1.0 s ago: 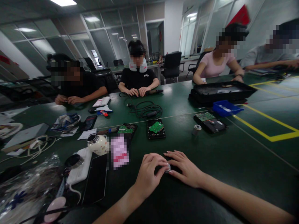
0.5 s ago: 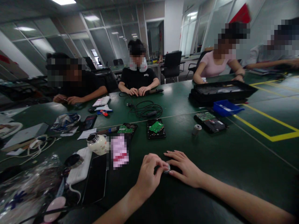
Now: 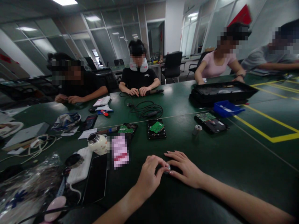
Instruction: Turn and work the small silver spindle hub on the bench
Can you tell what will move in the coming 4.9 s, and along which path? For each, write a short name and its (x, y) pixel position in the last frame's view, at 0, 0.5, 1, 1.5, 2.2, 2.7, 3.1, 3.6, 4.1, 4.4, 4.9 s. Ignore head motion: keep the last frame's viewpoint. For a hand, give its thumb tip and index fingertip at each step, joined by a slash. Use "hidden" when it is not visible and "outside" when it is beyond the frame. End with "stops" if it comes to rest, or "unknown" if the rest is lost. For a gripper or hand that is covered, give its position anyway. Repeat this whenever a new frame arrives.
left hand: (165, 167)/(165, 168) (161, 163)/(160, 170) (158, 161)/(157, 168) (149, 155)/(152, 154) (162, 163)/(160, 159) (165, 167)/(166, 164) (167, 166)/(166, 164) (150, 151)/(149, 151) (152, 154)/(152, 153) (163, 163)/(162, 158) (166, 167)/(168, 165)

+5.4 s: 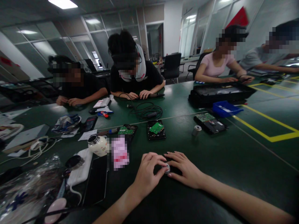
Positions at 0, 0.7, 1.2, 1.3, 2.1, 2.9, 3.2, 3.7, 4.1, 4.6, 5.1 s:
left hand: (166, 167)/(167, 165) (152, 155)/(153, 150) (161, 161)/(160, 158) (163, 164)/(163, 162) (167, 168)/(167, 165) (154, 155)/(154, 153) (163, 163)/(162, 161) (163, 170)/(170, 162) (166, 167)/(166, 165) (166, 166)/(165, 166) (165, 169)/(166, 162)

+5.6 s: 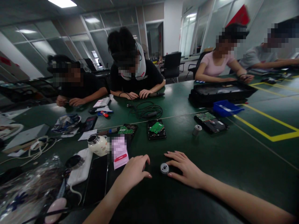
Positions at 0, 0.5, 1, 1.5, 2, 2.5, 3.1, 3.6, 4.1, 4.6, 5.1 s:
left hand: (148, 177)/(149, 166) (145, 170)/(147, 166) (157, 161)/(156, 161) (166, 167)/(163, 169) (167, 173)/(171, 176) (168, 170)/(168, 166) (166, 168)/(164, 165) (166, 168)/(163, 164) (164, 166)/(163, 164) (166, 170)/(165, 163) (162, 161)/(161, 160)

